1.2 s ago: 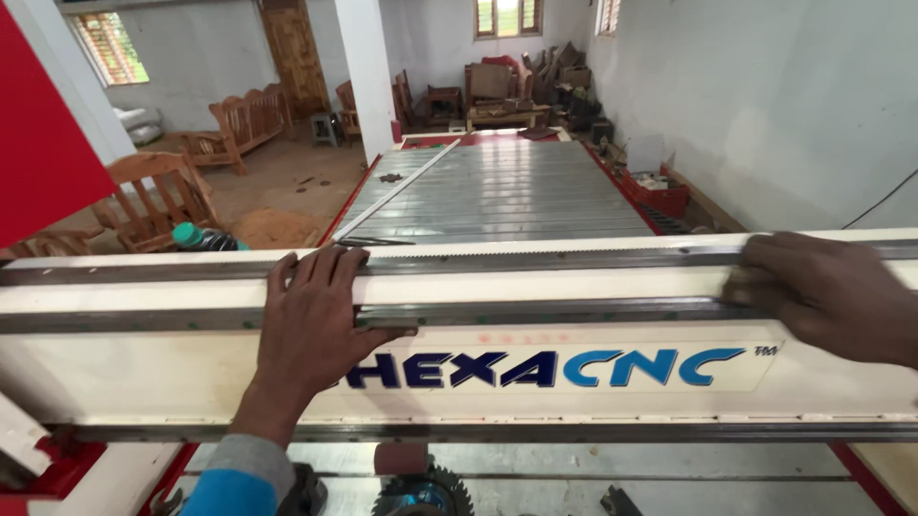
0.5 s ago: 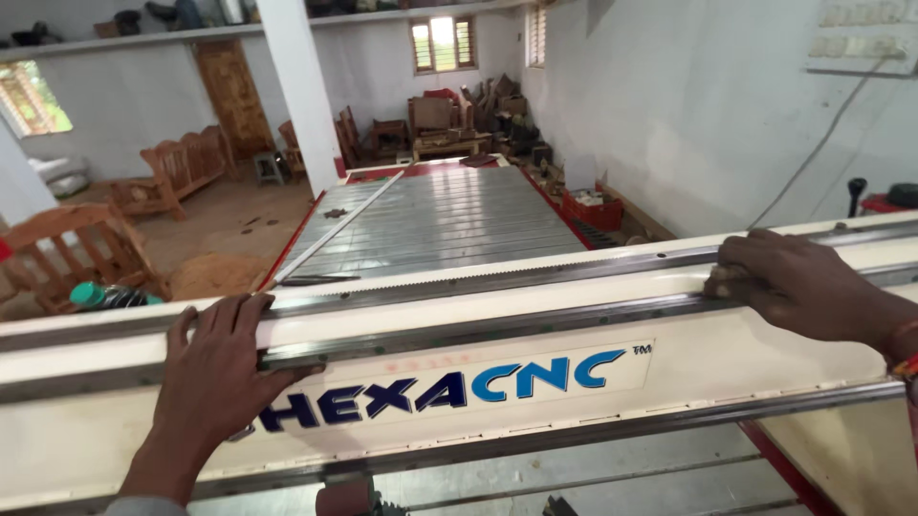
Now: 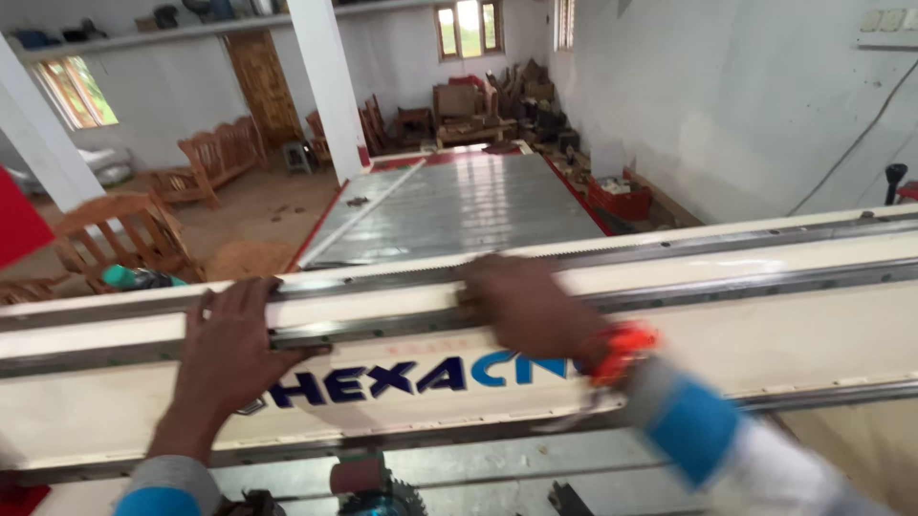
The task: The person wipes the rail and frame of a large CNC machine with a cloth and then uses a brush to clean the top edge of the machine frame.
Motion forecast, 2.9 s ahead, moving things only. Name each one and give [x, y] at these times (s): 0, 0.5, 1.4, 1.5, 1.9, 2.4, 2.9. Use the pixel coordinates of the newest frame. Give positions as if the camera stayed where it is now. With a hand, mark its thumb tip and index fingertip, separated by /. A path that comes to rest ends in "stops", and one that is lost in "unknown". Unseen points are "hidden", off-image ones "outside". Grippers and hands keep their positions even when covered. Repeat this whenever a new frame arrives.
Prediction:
small dark wiping cloth: [472, 294] [375, 303] [218, 318] [354, 303] [212, 317] outside [158, 306]
left hand: [323, 349]/[269, 276] [324, 357]/[256, 284] [12, 414]/outside [8, 411]/outside [27, 419]/outside [20, 437]/outside outside

